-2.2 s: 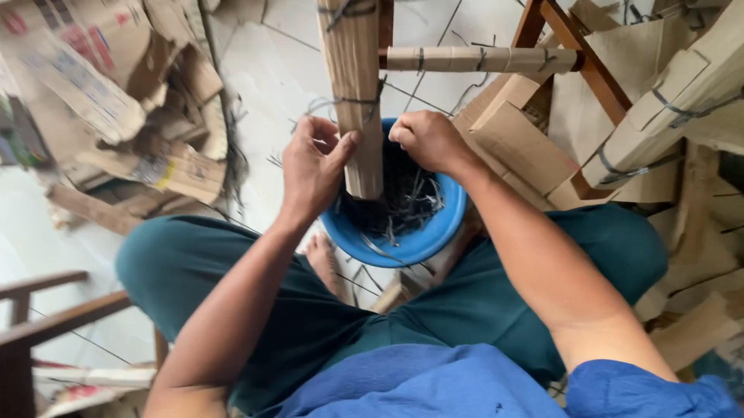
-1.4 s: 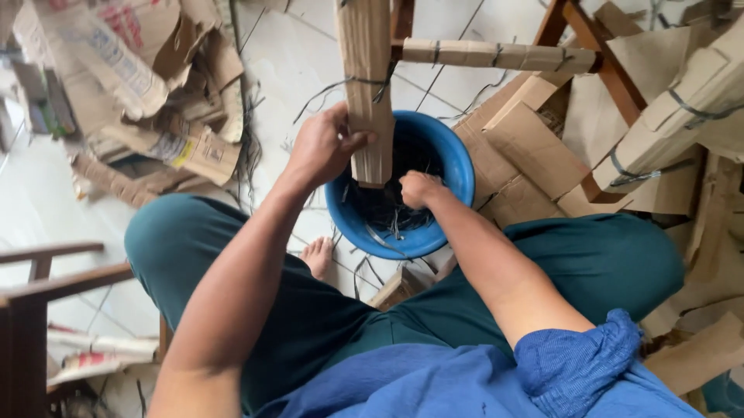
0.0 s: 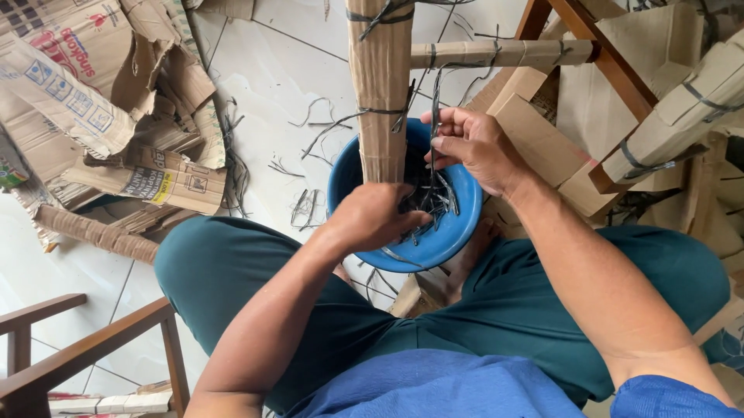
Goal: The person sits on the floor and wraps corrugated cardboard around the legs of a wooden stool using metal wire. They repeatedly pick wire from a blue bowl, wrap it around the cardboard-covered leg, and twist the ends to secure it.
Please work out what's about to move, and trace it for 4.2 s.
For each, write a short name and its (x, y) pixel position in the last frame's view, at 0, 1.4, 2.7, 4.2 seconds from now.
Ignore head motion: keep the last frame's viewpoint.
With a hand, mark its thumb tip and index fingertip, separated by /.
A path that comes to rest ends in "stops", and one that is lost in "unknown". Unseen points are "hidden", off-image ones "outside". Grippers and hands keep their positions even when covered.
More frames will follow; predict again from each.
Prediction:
black tying strip: (434, 137) (416, 159) (391, 170) (445, 162)
left hand: (428, 216)/(410, 204) (364, 198)/(365, 210) (316, 129)/(348, 142) (425, 168)/(421, 171)
right hand: (432, 142)/(425, 117) (417, 118)/(408, 129) (437, 178)/(433, 199) (485, 128)/(479, 163)

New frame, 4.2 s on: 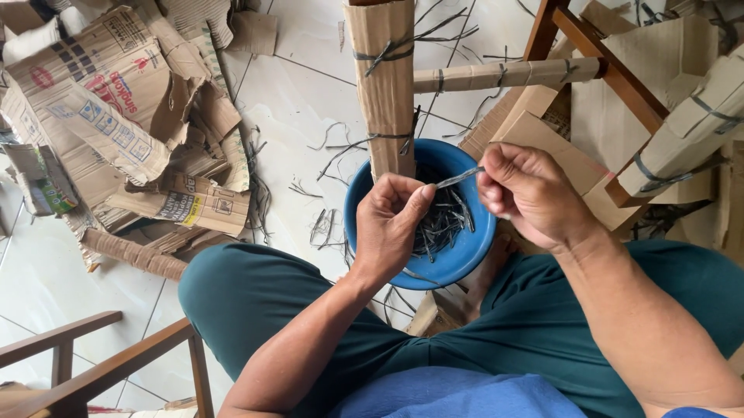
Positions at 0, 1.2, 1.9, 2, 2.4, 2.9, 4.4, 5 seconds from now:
black tying strip: (451, 181) (439, 190) (432, 185) (433, 185) (433, 186) (434, 186) (444, 191) (440, 200)
left hand: (432, 187)/(429, 190) (447, 196)/(439, 199) (438, 193)/(436, 199) (434, 192)/(437, 197) (429, 192)/(437, 196) (429, 195)/(439, 195) (438, 195)/(441, 193) (440, 196)/(441, 205)
right hand: (487, 148)/(485, 181) (445, 186)/(440, 197) (443, 184)/(440, 183) (441, 184)/(437, 182) (441, 190)/(438, 182) (441, 186)/(438, 180) (449, 178)/(451, 177) (433, 215)/(423, 171)

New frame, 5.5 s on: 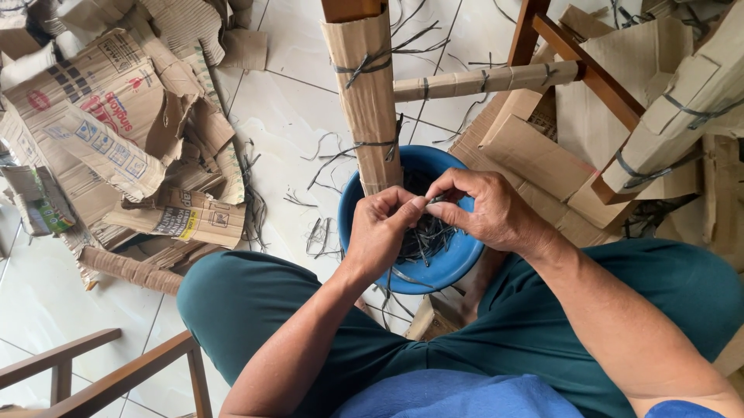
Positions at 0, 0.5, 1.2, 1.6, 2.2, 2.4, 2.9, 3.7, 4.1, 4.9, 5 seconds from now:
black tying strip: (428, 202) (428, 203) (437, 204) (430, 205) (435, 203) (437, 202) (444, 200) (420, 206) (406, 156) (384, 183) (384, 188)
left hand: (424, 197)/(428, 210) (426, 196)/(429, 210) (429, 199)/(431, 213) (424, 198)/(428, 211) (426, 198)/(429, 211) (427, 198)/(430, 211) (431, 199)/(434, 215) (398, 215)/(395, 225) (338, 192)/(340, 198) (343, 214)/(342, 215) (351, 217)/(354, 206)
right hand: (427, 208)/(425, 194) (430, 203)/(433, 196) (444, 186)/(444, 191) (436, 203)/(433, 202) (447, 197)/(455, 201) (454, 192)/(466, 200) (466, 184)/(471, 194) (446, 181)/(447, 198) (481, 141)/(480, 152) (431, 186)/(433, 193) (423, 193)/(425, 202)

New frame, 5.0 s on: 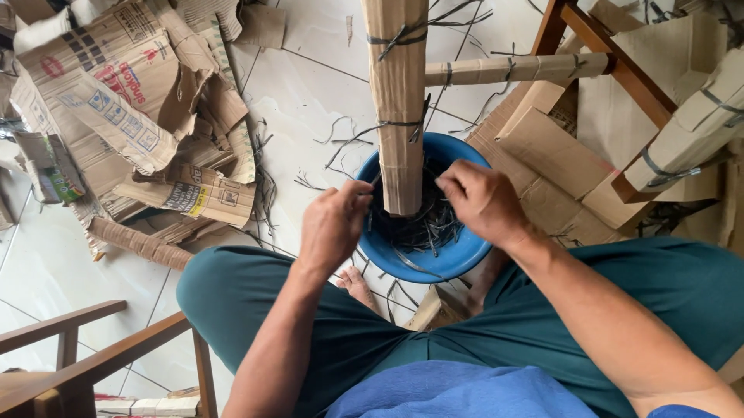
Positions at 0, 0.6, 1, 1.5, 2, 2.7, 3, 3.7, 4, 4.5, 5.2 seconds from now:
black tying strip: (402, 173) (403, 194) (412, 186) (411, 187) (407, 190) (406, 187) (405, 186) (403, 185) (405, 185) (411, 177) (415, 176)
left hand: (367, 201)/(370, 190) (399, 185)/(403, 182) (411, 186)/(408, 188) (413, 202)/(421, 198) (408, 199)/(412, 195) (419, 194)/(417, 198) (413, 193)/(413, 199) (396, 197)/(395, 198) (402, 196)/(401, 198) (420, 190)/(420, 189) (437, 190)/(429, 188)
right hand: (442, 180)/(443, 190) (418, 205)/(416, 205) (410, 206)/(410, 212) (417, 190)/(414, 181) (414, 196)/(411, 190) (419, 197)/(418, 193) (420, 197)/(417, 186) (435, 172)/(443, 185) (436, 169)/(442, 183) (423, 186)/(424, 184) (427, 170)/(428, 190)

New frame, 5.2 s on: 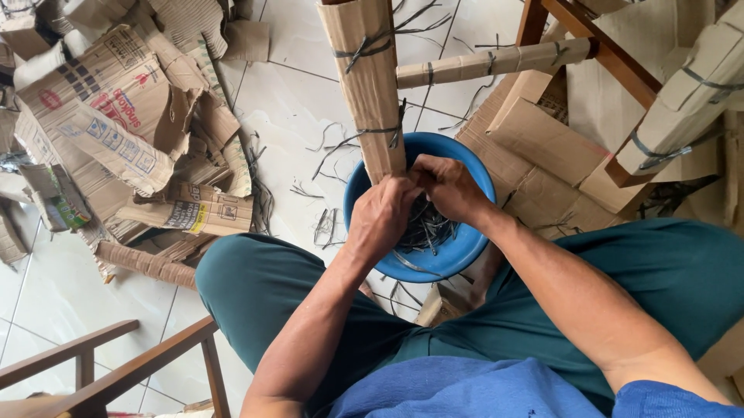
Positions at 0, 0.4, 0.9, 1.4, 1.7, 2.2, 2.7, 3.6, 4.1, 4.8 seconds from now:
left hand: (422, 189)/(414, 188) (413, 179)/(414, 168) (409, 185)/(414, 180) (403, 183)/(409, 181) (397, 183)/(403, 184) (402, 186)/(413, 184) (409, 190)/(415, 184) (411, 196)/(411, 189) (405, 188)/(396, 173) (407, 191)/(396, 173)
right hand: (413, 170)/(416, 189) (426, 168)/(426, 193) (429, 189)/(408, 136) (418, 183)/(414, 183) (414, 179)/(416, 185) (420, 174)/(426, 187) (423, 193)/(421, 195) (413, 181)/(410, 180) (417, 187)/(412, 183) (411, 186)/(404, 183)

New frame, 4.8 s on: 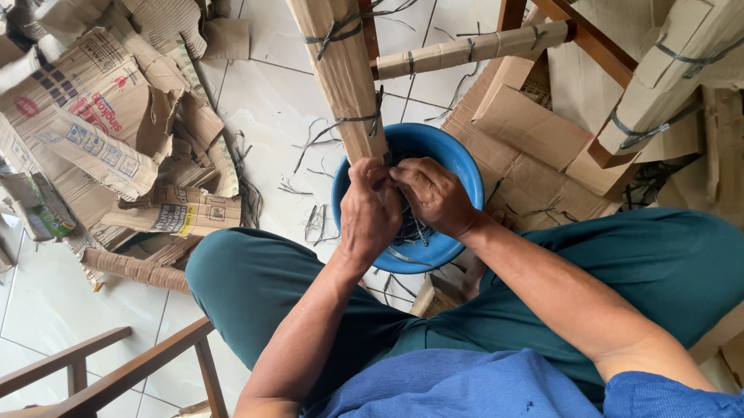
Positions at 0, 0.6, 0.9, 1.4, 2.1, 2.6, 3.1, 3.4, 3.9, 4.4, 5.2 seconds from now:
left hand: (391, 182)/(379, 163) (388, 181)/(381, 167) (387, 178)/(380, 167) (380, 180)/(372, 172) (386, 185)/(394, 185) (389, 181)/(395, 182) (383, 182)/(390, 183) (380, 180)/(387, 182) (377, 183)/(381, 180) (382, 180)/(382, 180) (387, 179)/(396, 204)
right hand: (394, 176)/(387, 173) (391, 174)/(387, 175) (391, 174)/(385, 175) (395, 170)/(391, 176) (393, 178)/(394, 181) (400, 178)/(402, 180) (410, 171)/(414, 177) (395, 182)/(403, 175) (395, 178)/(395, 185) (404, 177)/(403, 186) (406, 183)/(403, 189)

